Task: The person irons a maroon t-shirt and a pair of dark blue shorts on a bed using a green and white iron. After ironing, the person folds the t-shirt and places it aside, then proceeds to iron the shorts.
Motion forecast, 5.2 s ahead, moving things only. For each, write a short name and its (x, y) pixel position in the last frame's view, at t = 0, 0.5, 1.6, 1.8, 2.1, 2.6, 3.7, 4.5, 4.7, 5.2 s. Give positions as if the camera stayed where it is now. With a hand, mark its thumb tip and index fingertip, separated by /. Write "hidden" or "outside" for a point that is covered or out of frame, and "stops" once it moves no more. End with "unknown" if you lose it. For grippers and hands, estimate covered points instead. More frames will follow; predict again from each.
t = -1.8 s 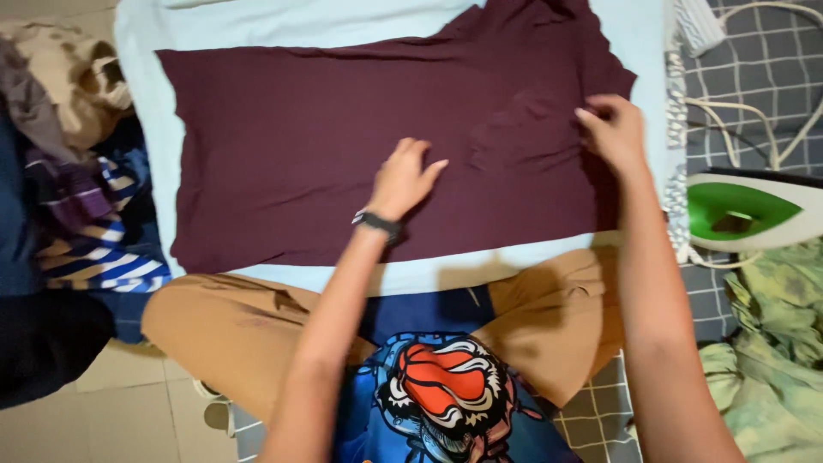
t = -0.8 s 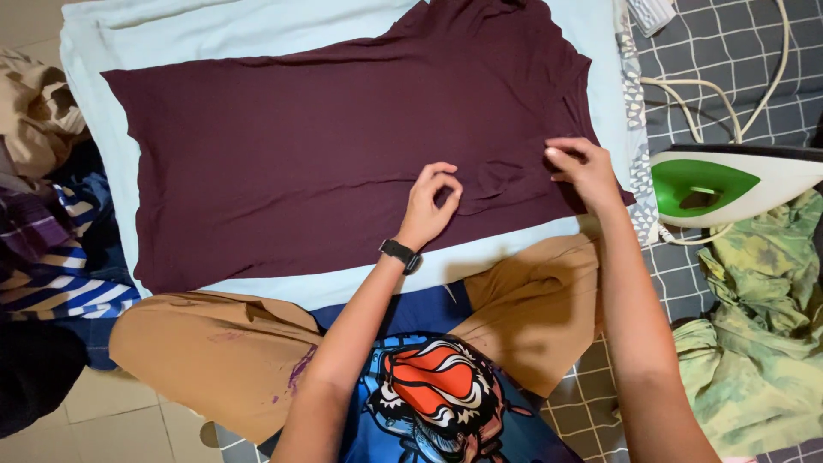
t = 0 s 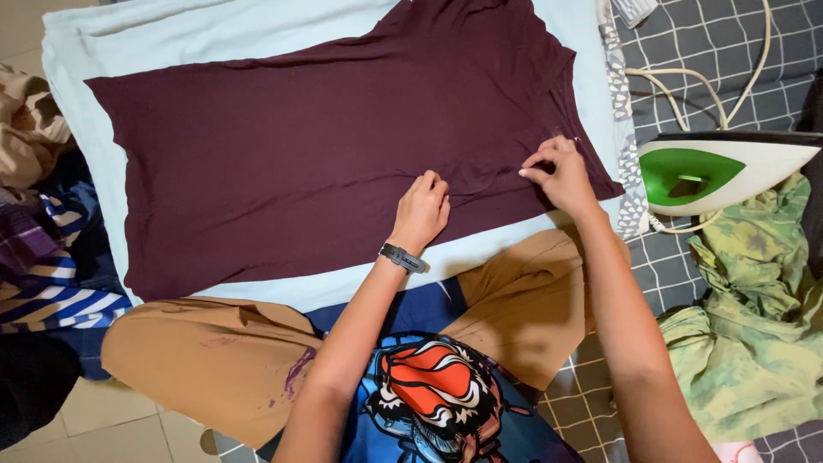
maroon t-shirt: (350, 157) (349, 158) (348, 159) (354, 156) (375, 155) (367, 185) (368, 197) (361, 196) stops
left hand: (447, 196)/(445, 192) (448, 207)/(435, 199) (282, 95)/(278, 63) (235, 99)/(237, 83) (173, 125)/(184, 116) (141, 245)/(148, 239) (436, 178)/(424, 167) (433, 176)/(428, 163) (433, 157)/(430, 142) (442, 169)/(430, 150)
right hand: (522, 175)/(527, 166) (543, 194)/(547, 178) (482, 2)/(493, 9) outside (561, 22)/(560, 25) (575, 142)/(573, 138) (549, 138)/(555, 135) (523, 164)/(545, 177) (545, 133)/(555, 146) (563, 143)/(571, 148)

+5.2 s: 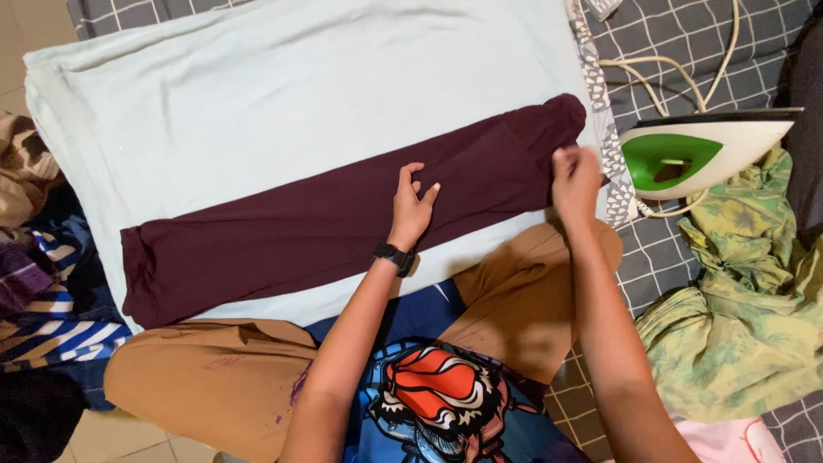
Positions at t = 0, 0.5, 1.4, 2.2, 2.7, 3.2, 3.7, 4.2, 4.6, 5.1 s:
maroon t-shirt: (360, 215) (383, 204) (370, 216) (364, 197) (359, 202) (353, 207) (344, 204) (348, 212) (349, 205) (362, 203)
left hand: (437, 187)/(424, 168) (375, 239)/(365, 208) (158, 272)/(143, 260) (142, 220)/(124, 241) (164, 286)/(147, 304) (185, 300)/(160, 314) (190, 279)/(162, 302) (177, 258)/(155, 264) (147, 217)/(170, 230) (173, 199)/(142, 199)
right hand: (556, 153)/(564, 156) (536, 143)/(542, 124) (378, 229)/(374, 213) (360, 158)/(362, 143) (276, 269)/(267, 260) (225, 312)/(203, 285) (174, 216)/(193, 233) (170, 243)/(184, 249) (177, 267)/(173, 263) (222, 213)/(207, 194)

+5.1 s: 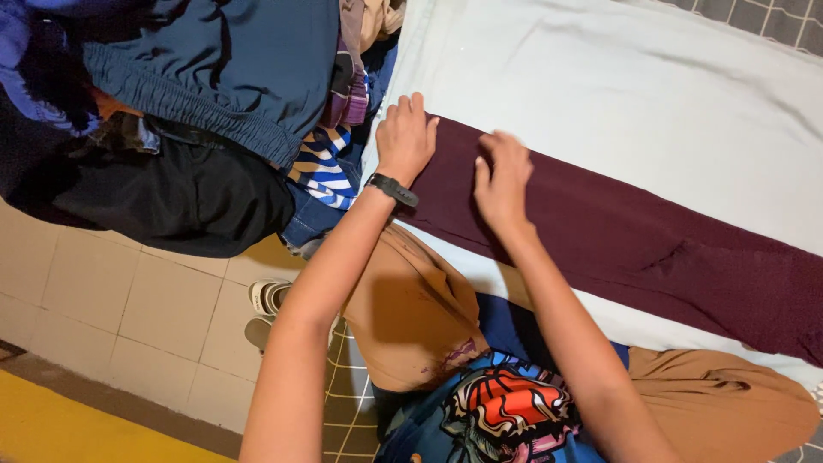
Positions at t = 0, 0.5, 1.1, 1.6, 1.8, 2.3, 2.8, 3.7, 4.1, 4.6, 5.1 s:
maroon t-shirt: (594, 238) (592, 238) (595, 243) (601, 251) (603, 249) (606, 253) (599, 246) (588, 247) (620, 265) (631, 272) (634, 276)
left hand: (434, 122)/(418, 106) (434, 124)/(425, 113) (409, 155)/(385, 173) (421, 160)/(394, 159) (424, 123)/(403, 124) (428, 119)/(409, 121) (415, 194)/(370, 171) (380, 200)/(366, 192) (493, 236)/(491, 220) (501, 228)/(505, 192) (485, 257)/(492, 185)
right hand: (477, 163)/(481, 141) (474, 159)/(488, 132) (430, 222)/(446, 185) (464, 252)/(482, 214) (430, 249)/(440, 210) (437, 194)/(445, 159) (439, 189)/(456, 152) (507, 206)/(501, 184) (548, 192)/(514, 175) (516, 211)/(536, 188) (479, 221)/(515, 193)

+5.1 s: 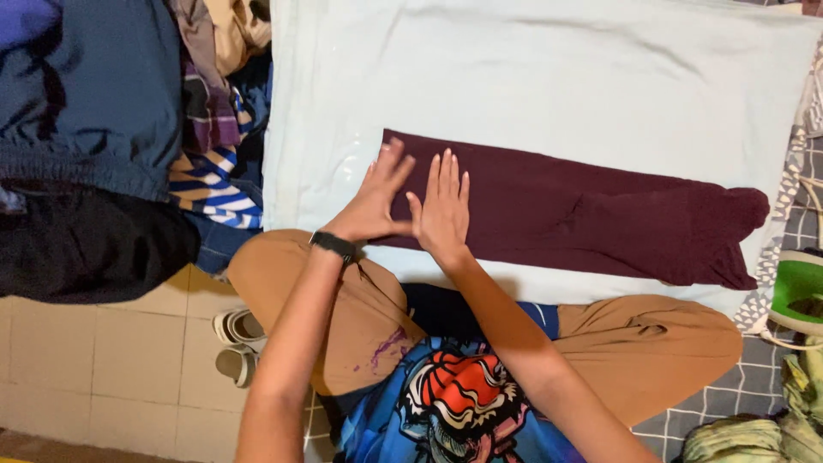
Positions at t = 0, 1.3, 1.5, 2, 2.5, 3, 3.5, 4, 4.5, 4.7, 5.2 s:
maroon t-shirt: (566, 215) (601, 225) (596, 225) (622, 233) (638, 246) (638, 246) (588, 198) (540, 184) (537, 204) (530, 203) (542, 171)
left hand: (419, 229)/(411, 154) (506, 224)/(513, 186) (490, 209)/(493, 174) (538, 204)/(517, 168) (600, 191)/(590, 166) (602, 181)/(585, 182) (526, 159)/(512, 160) (490, 192)/(472, 203) (509, 167)/(484, 155) (543, 119)/(533, 123) (509, 84)/(516, 57)
right hand: (409, 193)/(438, 156) (530, 208)/(543, 181) (485, 228)/(509, 199) (518, 269)/(546, 240) (558, 272)/(549, 254) (576, 283)/(580, 263) (596, 226)/(648, 198) (540, 225)/(548, 237) (600, 202)/(628, 196) (585, 168)/(616, 130) (613, 131)/(616, 89)

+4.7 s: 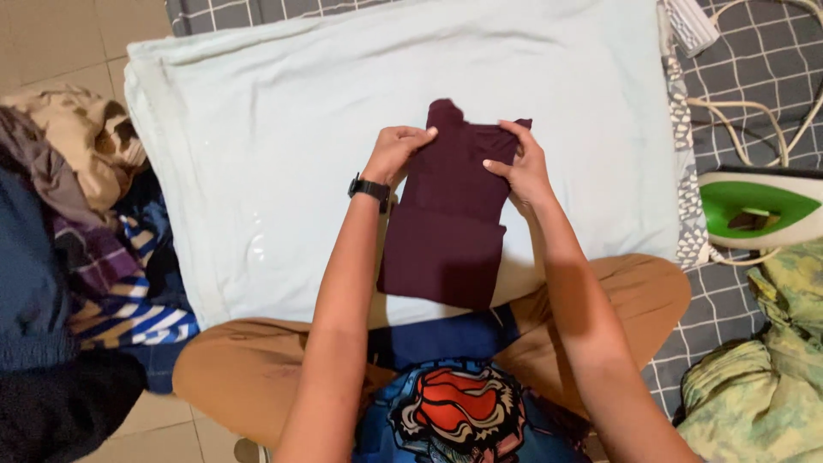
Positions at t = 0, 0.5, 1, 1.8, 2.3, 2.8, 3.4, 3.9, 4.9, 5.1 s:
maroon t-shirt: (453, 210) (442, 132) (438, 149) (436, 99) (434, 100) (425, 75) (425, 96) outside outside outside
left hand: (433, 133)/(431, 137) (384, 117)/(379, 93) (395, 240)/(433, 212) (398, 130)/(398, 145) (403, 95)/(384, 117) (434, 139)/(431, 103) (407, 139)/(378, 146) (293, 96)/(284, 48) (260, 65)/(232, 33) (313, 117)/(286, 82)
right hand: (484, 163)/(498, 121) (496, 122)/(479, 88) (487, 266)/(469, 220) (490, 111)/(492, 128) (487, 80)/(501, 89) (435, 136)/(422, 102) (479, 126)/(496, 127) (395, 42)/(381, 28) (298, 48)/(297, 11) (294, 80)/(297, 41)

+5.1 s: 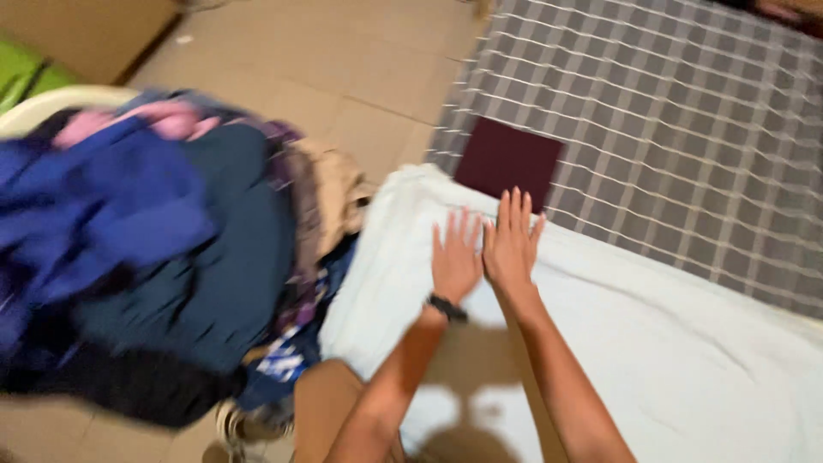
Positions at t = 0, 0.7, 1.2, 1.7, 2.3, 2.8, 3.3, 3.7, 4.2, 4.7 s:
dark blue shorts: (206, 264) (206, 264) (331, 223) (369, 278) (689, 416) (646, 341) (560, 316) (546, 364) (541, 354) (557, 314)
left hand: (477, 249)/(476, 214) (363, 327)/(352, 304) (185, 366)/(147, 347) (149, 276)/(130, 273) (551, 416)/(587, 385) (535, 202)/(546, 213) (454, 346)/(443, 333) (437, 389)/(427, 363) (480, 252)/(477, 239) (471, 290)/(451, 292)
right hand: (488, 222)/(508, 195) (387, 284)/(379, 255) (228, 338)/(205, 294) (472, 342)/(446, 321) outside outside (604, 447)/(633, 446) outside (729, 306)/(741, 315) (672, 368)/(681, 381)

